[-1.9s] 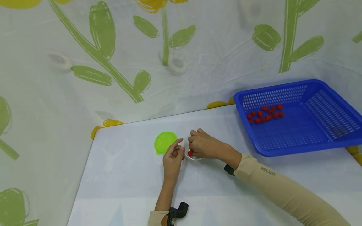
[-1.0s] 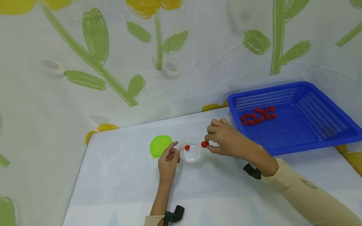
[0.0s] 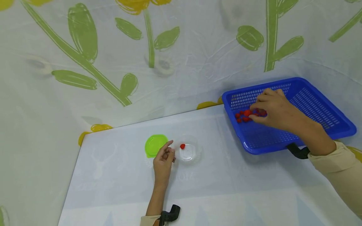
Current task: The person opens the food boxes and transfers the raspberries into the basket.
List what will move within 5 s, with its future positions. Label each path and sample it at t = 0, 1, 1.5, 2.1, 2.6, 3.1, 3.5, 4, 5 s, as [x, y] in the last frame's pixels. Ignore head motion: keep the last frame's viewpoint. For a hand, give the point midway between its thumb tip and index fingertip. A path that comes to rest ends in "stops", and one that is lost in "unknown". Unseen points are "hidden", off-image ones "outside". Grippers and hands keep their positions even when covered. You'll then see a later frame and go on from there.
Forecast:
red raspberry: [247, 113] [271, 98] [273, 102] [273, 104] [271, 103] [270, 104] stops
right hand: [252, 117] [274, 102] [276, 104] [276, 106] [274, 106] [263, 103] [248, 109] [226, 123] [196, 143]

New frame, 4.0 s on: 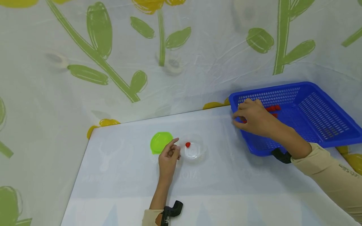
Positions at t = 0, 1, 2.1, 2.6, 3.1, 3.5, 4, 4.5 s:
red raspberry: [188, 144] [188, 144] [188, 144] [186, 145] [191, 143] [203, 136] [225, 123] [247, 108]
right hand: [233, 124] [202, 142] unknown

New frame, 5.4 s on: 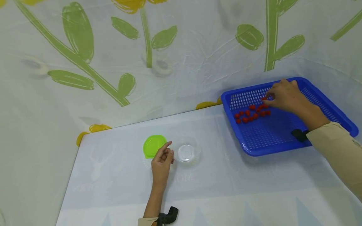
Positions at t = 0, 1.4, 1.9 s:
red raspberry: [264, 99] [275, 109] [273, 110]
right hand: [266, 102] [275, 111] [274, 113]

